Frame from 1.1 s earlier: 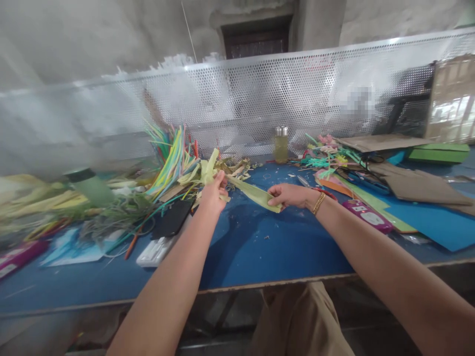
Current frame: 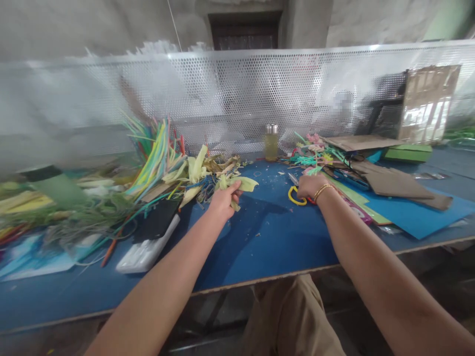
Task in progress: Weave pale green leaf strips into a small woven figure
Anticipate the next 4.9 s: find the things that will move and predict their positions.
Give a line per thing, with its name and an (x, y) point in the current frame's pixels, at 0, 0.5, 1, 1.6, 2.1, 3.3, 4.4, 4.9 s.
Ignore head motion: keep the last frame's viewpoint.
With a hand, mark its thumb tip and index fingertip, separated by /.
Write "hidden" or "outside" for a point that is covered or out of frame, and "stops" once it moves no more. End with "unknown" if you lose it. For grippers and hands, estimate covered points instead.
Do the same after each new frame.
pale green leaf strips: (240, 186) (240, 179) (243, 175) (247, 171) (247, 171) (257, 183) (259, 180) (256, 186)
scissors with yellow and red handles: (299, 192) (297, 184) (282, 192) (270, 194) (271, 194) (304, 208) (312, 212) (312, 212)
left hand: (242, 182)/(237, 182) (240, 176)/(237, 177) (241, 173)/(240, 176) (245, 171)/(245, 173) (246, 172)/(246, 174) (266, 182)/(258, 184) (255, 183)/(257, 179) (263, 184)/(257, 185)
right hand: (302, 199)/(301, 193) (295, 190)/(295, 186) (263, 195)/(270, 188) (261, 197)/(265, 190) (261, 196)/(266, 194) (273, 179)/(278, 199) (269, 178)/(270, 175) (261, 185)/(263, 184)

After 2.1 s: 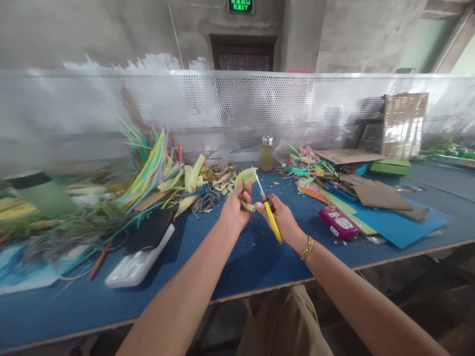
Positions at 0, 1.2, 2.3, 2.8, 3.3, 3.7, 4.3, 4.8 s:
pale green leaf strips: (244, 182) (253, 194) (256, 190) (252, 196) (253, 198) (253, 201) (227, 194) (244, 195)
scissors with yellow and red handles: (267, 206) (297, 219) (303, 224) stops
pale green leaf offcut: hidden hidden hidden hidden hidden hidden (287, 179) (296, 197)
left hand: (243, 183)/(243, 185) (262, 193)/(254, 195) (252, 194)/(253, 190) (259, 195)/(253, 195) (261, 198)/(252, 200) (258, 198)/(255, 199) (217, 181)/(218, 188) (251, 189)/(251, 187)
right hand: (257, 207)/(262, 204) (269, 190)/(273, 210) (265, 189)/(266, 186) (257, 195)/(258, 195) (256, 199)/(259, 198) (256, 198)/(259, 196) (287, 179)/(286, 178) (280, 177)/(280, 184)

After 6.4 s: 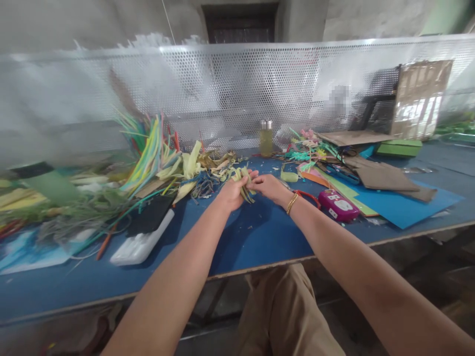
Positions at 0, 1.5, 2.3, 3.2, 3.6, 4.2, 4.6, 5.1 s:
pale green leaf strips: (244, 184) (258, 170) (242, 182) (241, 180) (241, 180) (236, 184) (241, 186) (244, 182)
left hand: (251, 177)/(251, 173) (232, 163)/(235, 169) (246, 178)/(245, 177) (248, 178)/(243, 180) (243, 176)/(238, 176) (231, 172)/(224, 172) (220, 172)/(215, 174) (242, 171)/(251, 171)
right hand: (245, 185)/(254, 192) (261, 174)/(262, 181) (250, 187)/(254, 187) (251, 194)/(253, 190) (251, 199)/(254, 196) (253, 209)/(257, 205) (265, 206)/(266, 202) (248, 193)/(247, 190)

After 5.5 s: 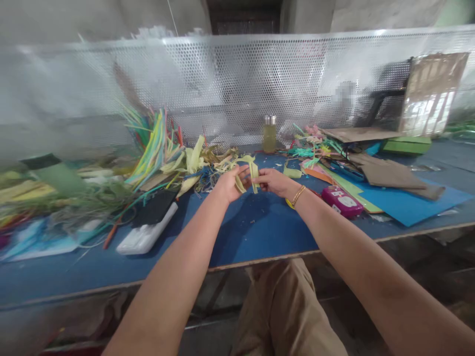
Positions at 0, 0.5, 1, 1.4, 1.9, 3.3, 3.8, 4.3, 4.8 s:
pale green leaf strips: (249, 172) (256, 168) (254, 159) (255, 162) (256, 165) (262, 174) (260, 176) (254, 171) (256, 168)
left hand: (241, 167)/(248, 166) (260, 180)/(256, 178) (250, 174)/(247, 176) (251, 174)/(249, 174) (250, 179)/(249, 178) (257, 189)/(257, 188) (257, 189)/(257, 188) (252, 183)/(251, 181) (253, 184)/(255, 182)
right hand: (251, 184)/(258, 181) (255, 172)/(261, 172) (258, 169)/(268, 169) (257, 172)/(260, 169) (252, 174)/(258, 176) (264, 163)/(272, 163) (270, 157)/(281, 162) (285, 150)/(297, 149) (251, 178)/(257, 178)

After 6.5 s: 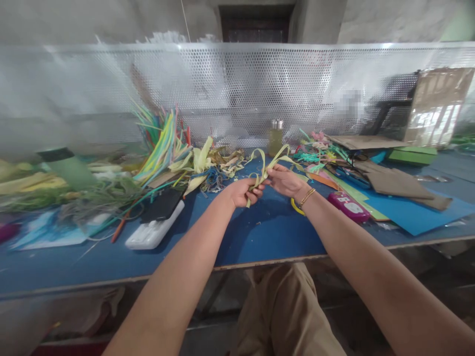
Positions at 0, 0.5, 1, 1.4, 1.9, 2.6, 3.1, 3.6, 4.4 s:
pale green leaf strips: (263, 171) (263, 166) (268, 168) (269, 166) (268, 167) (269, 165) (263, 169) (259, 174) (274, 161)
left hand: (263, 182)/(266, 181) (245, 174)/(243, 175) (260, 184)/(261, 179) (261, 183)/(263, 178) (262, 181)/(263, 175) (264, 178)/(261, 174) (251, 169)/(257, 167) (248, 164)/(256, 166) (246, 163)/(259, 172)
right hand: (267, 171)/(269, 173) (260, 178)/(267, 179) (263, 173)/(269, 176) (262, 174)/(268, 177) (261, 173)/(268, 177) (259, 174)/(264, 178) (257, 183)/(260, 183) (254, 191)/(259, 193) (267, 167)/(266, 170)

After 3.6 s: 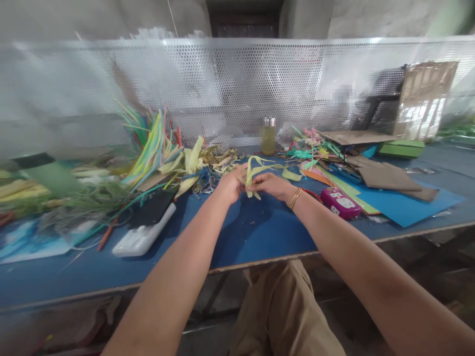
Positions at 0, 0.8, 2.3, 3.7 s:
pale green leaf strips: (252, 173) (265, 160) stops
left hand: (240, 163)/(248, 165) (237, 162)/(251, 171) (257, 186)/(252, 179) (257, 177)/(251, 172)
right hand: (246, 191)/(252, 192) (258, 166)/(258, 168) (257, 170)/(261, 172) (253, 171)/(256, 175)

